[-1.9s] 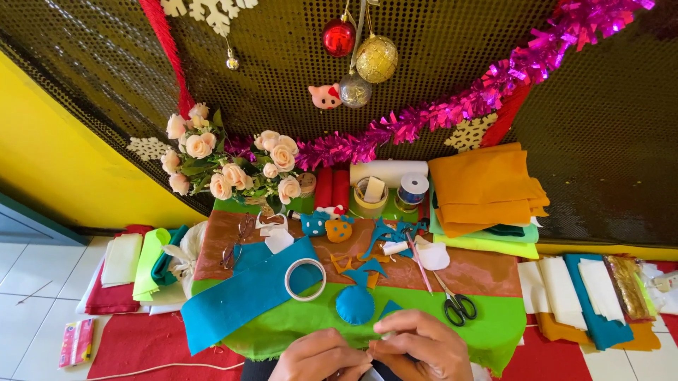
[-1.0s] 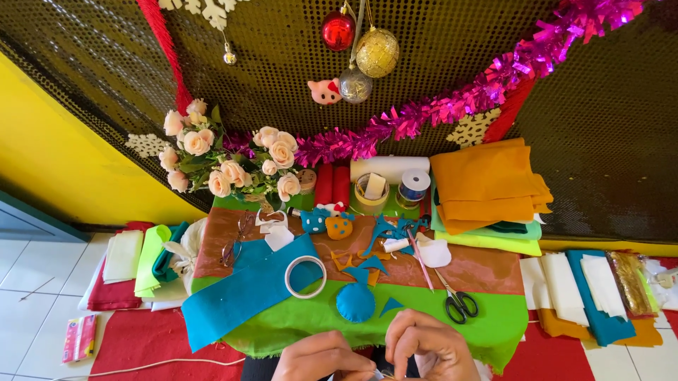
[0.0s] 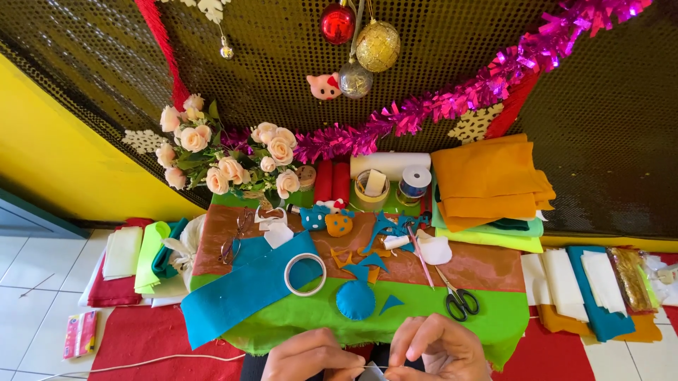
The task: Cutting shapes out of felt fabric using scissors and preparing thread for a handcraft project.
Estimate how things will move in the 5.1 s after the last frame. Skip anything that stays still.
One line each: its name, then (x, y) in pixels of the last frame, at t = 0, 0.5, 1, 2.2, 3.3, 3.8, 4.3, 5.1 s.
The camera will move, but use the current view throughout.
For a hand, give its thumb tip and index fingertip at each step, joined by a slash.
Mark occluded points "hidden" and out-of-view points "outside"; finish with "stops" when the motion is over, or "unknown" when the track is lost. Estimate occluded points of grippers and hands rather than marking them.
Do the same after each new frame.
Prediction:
thin white thread: (374, 366) (376, 362) (376, 358) (391, 316) (421, 305) (424, 289) (415, 295) (414, 297)
left hand: (362, 367)/(357, 370) (357, 363)/(350, 365) (353, 360)/(344, 364) (327, 323)/(324, 324) (312, 319)/(312, 316) (333, 292)/(331, 293) (344, 274)/(346, 270) (316, 308)/(319, 300)
right hand: (390, 377)/(416, 356) (398, 371)/(421, 344) (403, 367)/(427, 348) (462, 324)/(490, 312) (533, 304)/(553, 303) (517, 294)/(527, 292) (486, 318)/(489, 314) (456, 306)/(464, 293)

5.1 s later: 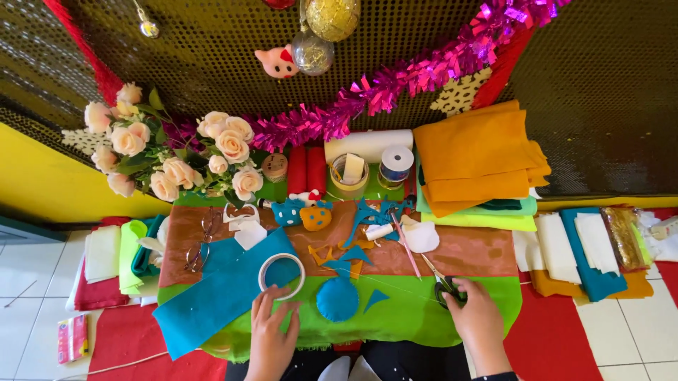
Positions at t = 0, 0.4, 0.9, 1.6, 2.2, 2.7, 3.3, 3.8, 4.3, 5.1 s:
black-handled scissors: (443, 283) (445, 284) (447, 286) (450, 288) (474, 287) (465, 290) (446, 296) (443, 293) (420, 302) (403, 329)
wavy orange felt strip: (320, 255) (320, 255) (320, 255) hidden hidden hidden hidden (336, 228) (340, 275) (342, 292)
left hand: (296, 316)/(298, 307) (303, 317)/(304, 305) (323, 273)/(314, 259) (314, 265)/(316, 255) (322, 251)/(325, 242) (325, 259)/(325, 254) (335, 260)/(346, 240) (329, 245)/(330, 240) (331, 290)/(324, 287) (339, 303)/(328, 277)
right hand: (448, 298)/(456, 282) (454, 297)/(460, 286) (463, 299)/(465, 288) (462, 299)/(468, 283) (472, 300)/(482, 285) (460, 303)/(471, 287) (444, 310)/(454, 293) (441, 308)/(451, 290) (420, 318)/(427, 299) (384, 340)/(399, 324)

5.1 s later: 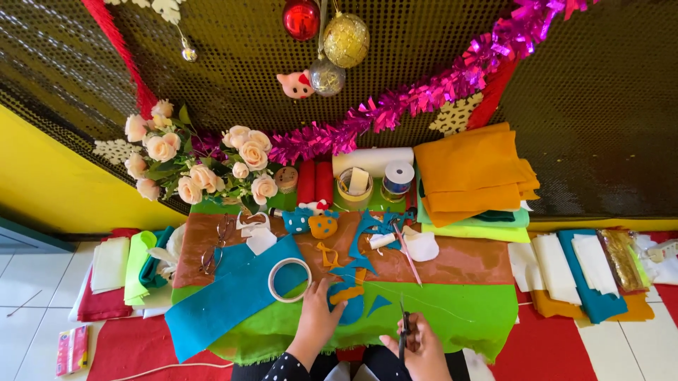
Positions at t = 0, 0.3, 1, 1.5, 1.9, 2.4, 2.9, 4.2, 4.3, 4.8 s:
round blue stuffed felt piece: (346, 303) (344, 303) (346, 335) (351, 350) (351, 352) (351, 354) (353, 353) (357, 345) (358, 345) (363, 342)
wavy orange felt strip: (346, 294) (348, 296) (345, 323) (353, 343) (354, 342) (355, 342) (355, 339) (339, 337) (340, 336) (343, 341)
left hand: (343, 305)/(333, 280) (346, 309)/(339, 285) (345, 342)/(337, 314) (355, 366)/(348, 327) (338, 342)/(348, 326) (345, 350)/(349, 333) (351, 358)/(351, 333) (348, 364)/(331, 320) (347, 363)/(332, 322) (340, 352)/(335, 346)
right hand: (386, 342)/(400, 327) (387, 336)/(402, 316) (374, 340)/(390, 308) (372, 338)/(384, 323) (372, 341)/(386, 322) (371, 341)/(385, 326) (373, 339)/(387, 323) (374, 344)/(389, 317) (377, 341)/(390, 316) (372, 348)/(389, 318)

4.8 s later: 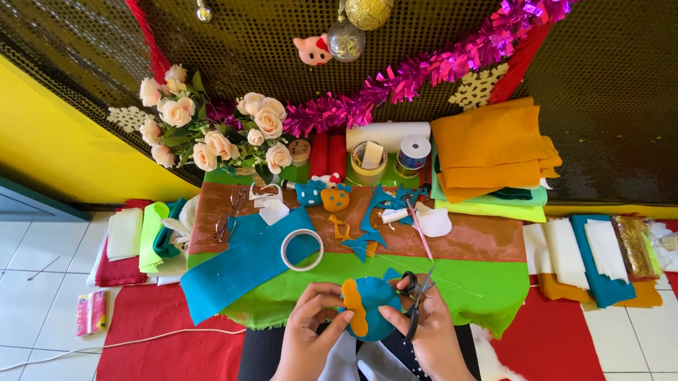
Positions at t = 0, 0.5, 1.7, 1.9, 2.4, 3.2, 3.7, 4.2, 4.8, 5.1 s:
black-handled scissors: (416, 295) (415, 294) (410, 296) (412, 296) (418, 296) (421, 299) (401, 304) (387, 309) stops
round blue stuffed felt piece: (374, 309) (370, 308) (370, 313) (371, 313) (371, 311) (370, 317) (369, 326) stops
wavy orange felt strip: (355, 307) (331, 314) (355, 322) (356, 320) (358, 312) (357, 318) (361, 324) stops
left hand: (352, 317)/(347, 311) (329, 309)/(329, 301) (357, 307)/(357, 285) (353, 298)/(344, 269) (368, 334)/(360, 302) (364, 347)/(359, 298) (355, 354)/(367, 310) (357, 347)/(361, 312) (355, 344)/(357, 311) (360, 354)/(365, 313)
right hand: (383, 315)/(400, 287) (384, 312)/(400, 286) (380, 319)/(393, 291) (380, 317)/(395, 291) (385, 314)/(399, 289) (385, 319)/(399, 292) (374, 321)/(390, 302) (362, 330)/(376, 312) (365, 328)/(379, 310) (370, 327)/(381, 305)

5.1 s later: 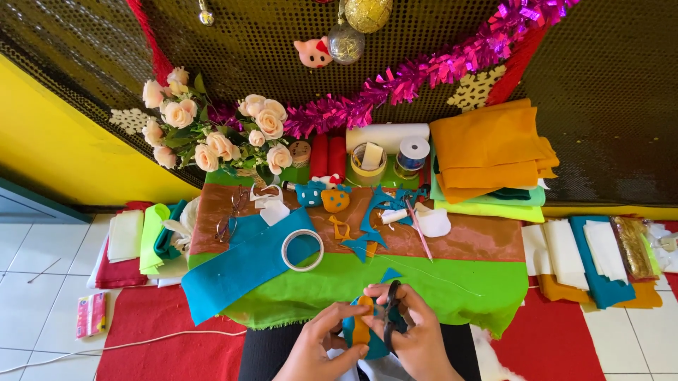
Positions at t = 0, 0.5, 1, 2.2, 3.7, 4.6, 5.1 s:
black-handled scissors: (390, 310) (400, 301) (401, 296) (538, 164) (588, 125) (493, 304) (499, 277)
round blue stuffed felt piece: (371, 327) (372, 308) (376, 302) (388, 272) (388, 272) hidden hidden
wavy orange felt strip: (361, 323) (355, 303) (350, 295) (337, 247) (337, 247) hidden hidden
large folded orange felt sheet: (490, 149) (490, 149) (490, 149) (492, 136) (521, 118) (381, 271) (355, 260)
left hand: (361, 354)/(365, 313) (360, 327)/(362, 293) (356, 308)/(355, 286) (358, 298)/(343, 264) (360, 302)/(348, 268) unknown
right hand: (371, 327)/(382, 305) (379, 315)/(388, 291) (383, 310)/(394, 290) (513, 158)/(546, 161) (558, 126)/(581, 122) (440, 319)/(456, 293) (451, 276)/(473, 261)

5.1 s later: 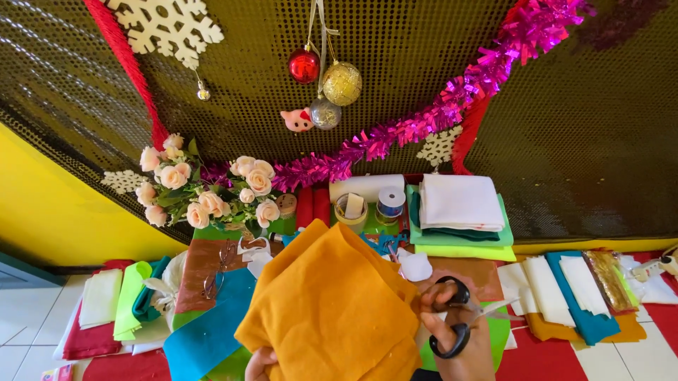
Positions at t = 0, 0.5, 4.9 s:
black-handled scissors: (464, 315) (449, 283) hidden
large folded orange felt sheet: (334, 307) (342, 295) (347, 335)
right hand: (423, 318)/(441, 302) (422, 281)/(434, 272) unknown

